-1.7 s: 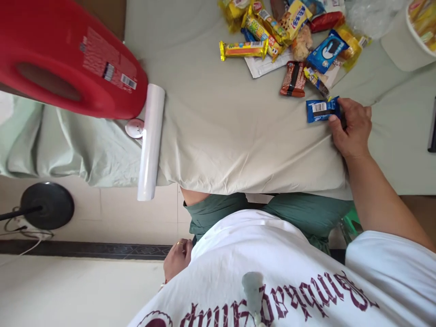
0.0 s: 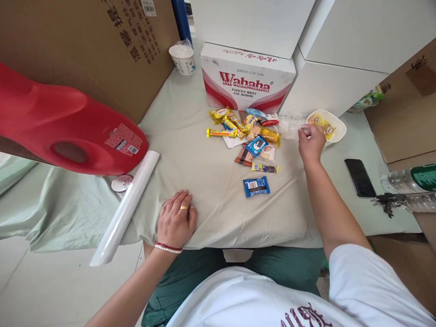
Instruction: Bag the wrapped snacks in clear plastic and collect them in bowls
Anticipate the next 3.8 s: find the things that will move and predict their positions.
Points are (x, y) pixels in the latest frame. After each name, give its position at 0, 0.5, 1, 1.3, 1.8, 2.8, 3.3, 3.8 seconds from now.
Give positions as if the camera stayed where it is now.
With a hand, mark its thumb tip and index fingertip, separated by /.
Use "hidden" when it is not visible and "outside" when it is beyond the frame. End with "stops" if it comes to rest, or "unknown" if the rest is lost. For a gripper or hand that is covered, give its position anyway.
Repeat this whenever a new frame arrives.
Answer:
clear plastic bag: (292, 128) (260, 215) (245, 220) (243, 214) (261, 209) (246, 225) (251, 221) (236, 215)
left hand: (192, 207)/(194, 196) (239, 218)/(233, 192) (234, 215)/(230, 216) (242, 227)/(225, 195) (237, 213)/(239, 212) (222, 208)/(220, 217) (223, 226)/(232, 206) (202, 197)/(202, 196)
right hand: (294, 124)/(295, 129) (269, 204)/(264, 205) (275, 208)/(272, 204) (270, 206)/(269, 204) (289, 204)/(288, 198) (261, 227)/(261, 217) (269, 217)/(271, 207) (265, 209)/(268, 195)

